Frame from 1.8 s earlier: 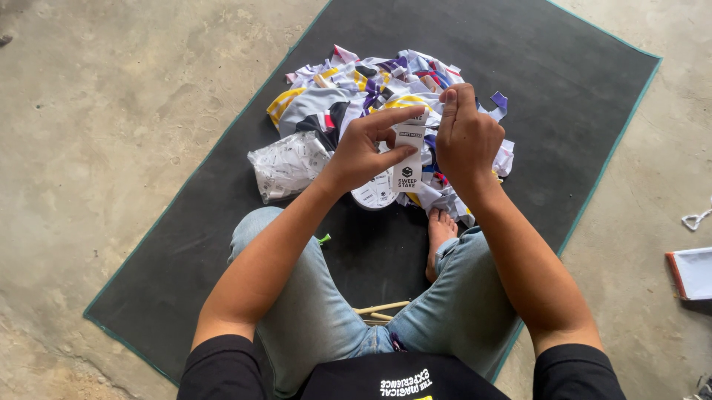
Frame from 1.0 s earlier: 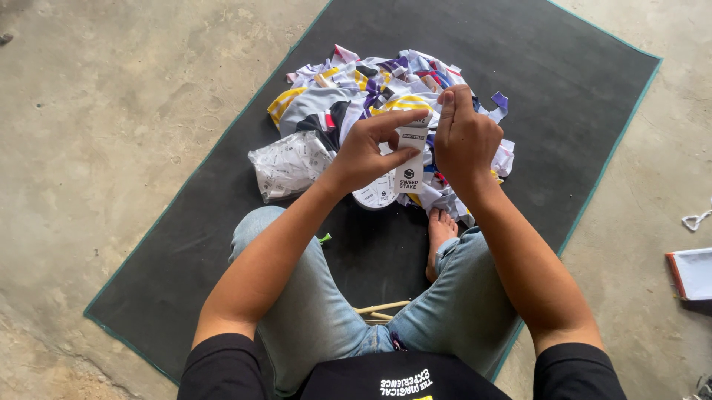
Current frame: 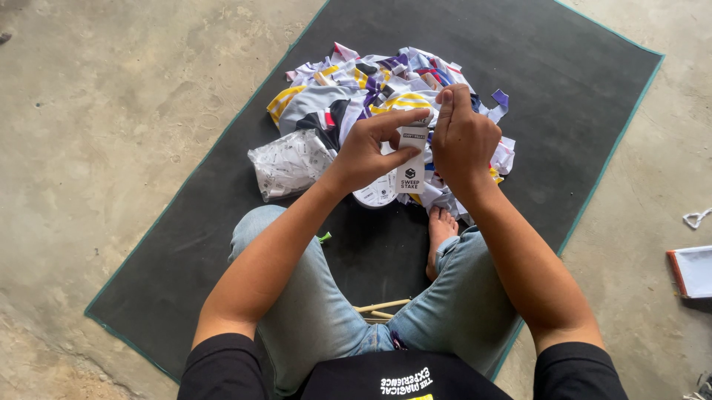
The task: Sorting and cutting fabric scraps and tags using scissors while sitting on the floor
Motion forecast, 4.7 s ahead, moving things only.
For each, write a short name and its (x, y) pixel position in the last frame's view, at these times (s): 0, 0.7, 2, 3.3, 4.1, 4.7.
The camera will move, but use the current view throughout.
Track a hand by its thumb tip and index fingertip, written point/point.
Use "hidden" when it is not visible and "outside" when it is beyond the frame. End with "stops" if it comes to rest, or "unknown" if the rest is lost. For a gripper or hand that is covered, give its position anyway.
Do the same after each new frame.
black and red thread snips: hidden hidden (430, 132) (422, 120) (420, 140) (380, 169)
white printed label strip: (412, 161) (411, 160) (394, 131) (381, 125) (302, 54) (319, 74)
left hand: (417, 149)/(426, 105) (416, 150)/(426, 106) (399, 126)/(400, 80) (389, 121)/(384, 77) (337, 83)/(316, 46) (337, 90)/(326, 71)
right hand: (448, 94)/(442, 100) (448, 93)/(443, 99) (425, 110)/(402, 110) (396, 139)/(395, 119) (417, 159)/(422, 146) (378, 182)/(387, 181)

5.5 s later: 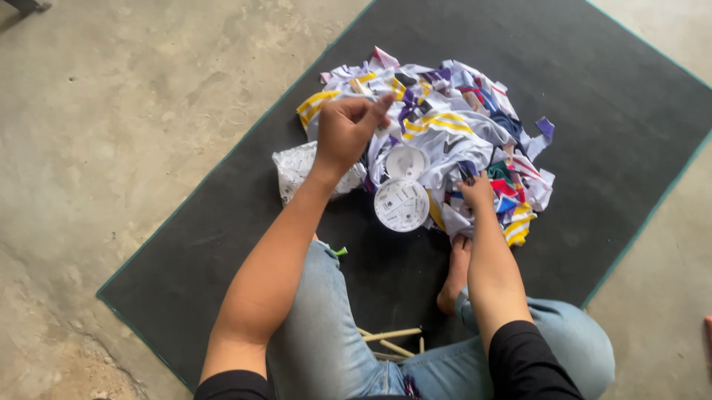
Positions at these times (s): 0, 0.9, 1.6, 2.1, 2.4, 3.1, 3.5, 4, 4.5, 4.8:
black and red thread snips: (468, 174) (577, 68) (539, 156) (529, 178) (507, 154) (484, 154) (478, 159) (488, 155) (499, 158) (492, 174)
white printed label strip: (384, 124) (406, 125) hidden hidden hidden (395, 273) stops
purple and white fabric strip: (467, 170) (511, 122) (471, 207) (470, 212) (450, 194) (472, 184) (462, 189) (464, 204) (469, 229) (463, 241)
left hand: (393, 99)/(389, 122) (422, 116)/(410, 112) (484, 212)/(467, 200) (467, 209)/(467, 209) (461, 200)/(468, 197) (458, 182)/(449, 190) (474, 186)/(457, 197) (479, 189)/(462, 161) (489, 214)/(478, 205) (488, 207)/(440, 203)
right hand: (458, 182)/(465, 180) (529, 59)/(528, 61) (496, 164)/(497, 150) (490, 209)/(485, 182) (478, 162)/(486, 151) (457, 150)/(440, 149) (461, 151)/(444, 158) (458, 170)/(502, 124) (470, 182)/(535, 113) (504, 192)/(481, 139)

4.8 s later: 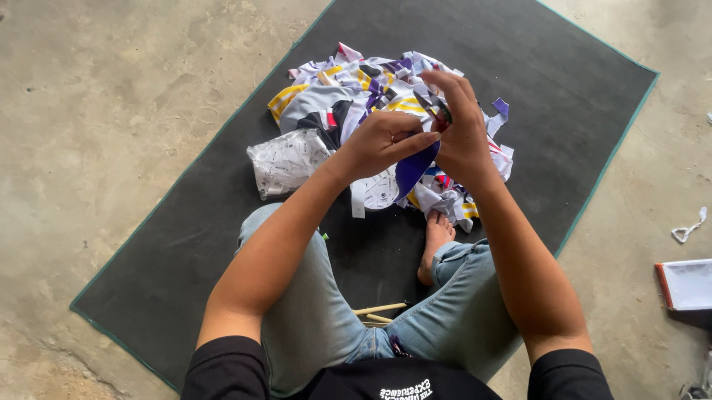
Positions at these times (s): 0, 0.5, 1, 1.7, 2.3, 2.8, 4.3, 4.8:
black and red thread snips: (436, 111) (449, 119) (432, 128) (467, 113) (490, 119) (480, 113) (498, 114) (461, 135)
purple and white fabric strip: (414, 164) (427, 149) (410, 148) (446, 149) (455, 125) (438, 148) (467, 127) (431, 161)
left hand: (434, 136)/(395, 140) (433, 171)/(424, 155) (414, 121)/(402, 123) (439, 167)/(458, 143) (448, 151)/(447, 105) (436, 165)/(418, 154) (437, 151)/(432, 107) (441, 175)/(409, 168)
right hand: (449, 127)/(421, 78) (406, 130)/(431, 144) (395, 140)/(415, 137) (456, 133)/(458, 108) (478, 92)/(477, 86) (426, 129)/(449, 84) (456, 88)/(506, 58) (447, 122)/(439, 92)

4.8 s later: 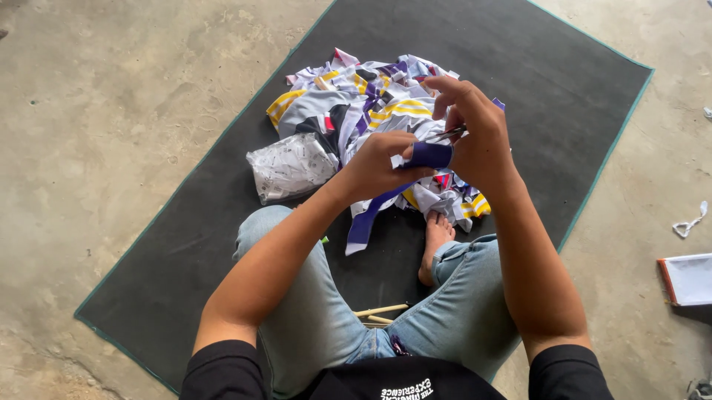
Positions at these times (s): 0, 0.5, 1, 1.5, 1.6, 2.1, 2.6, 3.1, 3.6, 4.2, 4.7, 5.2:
black and red thread snips: (451, 132) (419, 151) (434, 127) hidden hidden hidden (487, 102) (448, 127) (438, 130) (430, 130) (425, 131) (451, 128)
purple and white fabric strip: (423, 159) (405, 151) (402, 138) (387, 173) (384, 177) (431, 118) (454, 134) (423, 165) (424, 160) (428, 153) (407, 184) (429, 125)
left hand: (433, 173)/(401, 167) (387, 124)/(417, 96) (359, 106)/(385, 75) (375, 113)/(397, 94) (372, 115)/(396, 101) (413, 143)/(422, 139) (426, 188)/(408, 167) (422, 151)/(433, 133) (427, 169)/(437, 141) (408, 125)/(405, 125) (389, 109)/(389, 137) (415, 133)/(417, 118)
right hand: (438, 121)/(428, 91) (445, 173)/(426, 83) (415, 168)/(447, 81) (384, 222)/(374, 163) (381, 231)/(371, 193) (453, 114)/(468, 48) (458, 84)/(518, 38) (455, 130)/(456, 64) (454, 134)/(440, 67) (429, 172)/(433, 88) (426, 151)/(424, 112) (433, 102)/(455, 72)

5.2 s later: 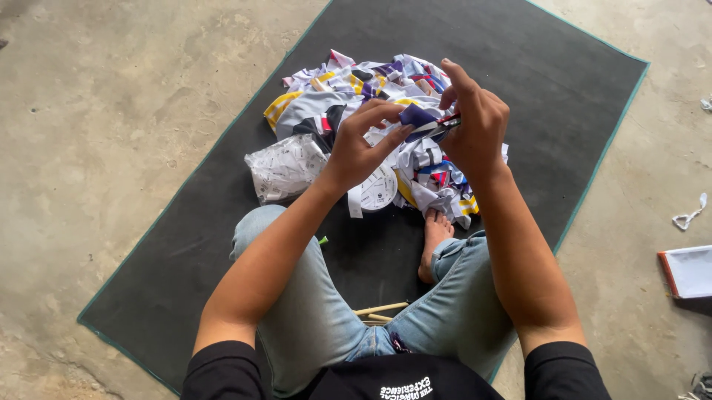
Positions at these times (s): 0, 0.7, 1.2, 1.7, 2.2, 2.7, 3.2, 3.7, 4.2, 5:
black and red thread snips: (443, 124) (431, 158) (421, 149) (438, 126) (450, 103) (417, 125) (414, 135) (414, 122) (431, 115) (413, 133)
purple and white fabric strip: (421, 122) (408, 149) (410, 160) (417, 153) (416, 145) (414, 161) (419, 167) (412, 166) (420, 154) (397, 150)
left hand: (408, 130)/(409, 115) (413, 148)/(408, 145) (394, 127)/(416, 131) (394, 122)/(413, 111) (417, 157)/(411, 153) (397, 156)/(416, 145) (415, 148)/(402, 167) (413, 177)/(414, 132) (407, 155)/(405, 153) (377, 119)/(383, 112)
right hand: (425, 99)/(444, 69) (436, 141)/(433, 103) (410, 129)/(417, 93) (448, 95)/(442, 70) (413, 92)/(452, 56) (428, 144)/(413, 75) (423, 170)/(419, 87) (445, 137)/(439, 67) (391, 149)/(439, 51) (391, 187)/(424, 95)

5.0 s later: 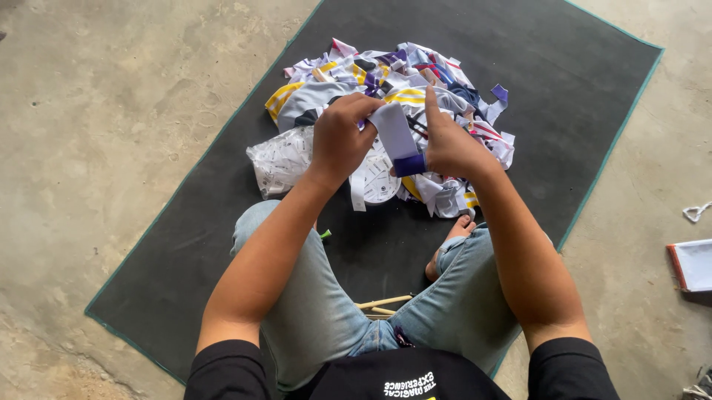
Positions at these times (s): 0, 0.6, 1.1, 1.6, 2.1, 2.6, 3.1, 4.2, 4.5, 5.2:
black and red thread snips: (418, 127) (430, 107) (441, 87) (425, 110) (408, 123) (410, 117) (412, 121) (448, 84) (473, 72) (409, 118)
purple and white fabric strip: (402, 144) (398, 161) (426, 127) (416, 143) (407, 152) (412, 146) (411, 126) (424, 124) (431, 130) (410, 151)
left hand: (381, 112)/(387, 105) (410, 134)/(414, 125) (434, 160)/(405, 86) (394, 138)/(405, 127) (425, 166)/(427, 157) (410, 151)/(411, 131) (406, 133)/(377, 73) (405, 169)/(403, 171) (388, 195)/(384, 197) (395, 132)/(401, 130)
right hand: (395, 183)/(430, 87) (379, 180)/(386, 156) (399, 118)/(462, 39) (396, 142)/(446, 54) (445, 131)/(425, 59) (392, 144)/(403, 84) (396, 110)/(381, 129) (419, 88)/(422, 82) (438, 80)/(445, 71) (386, 149)/(387, 97)

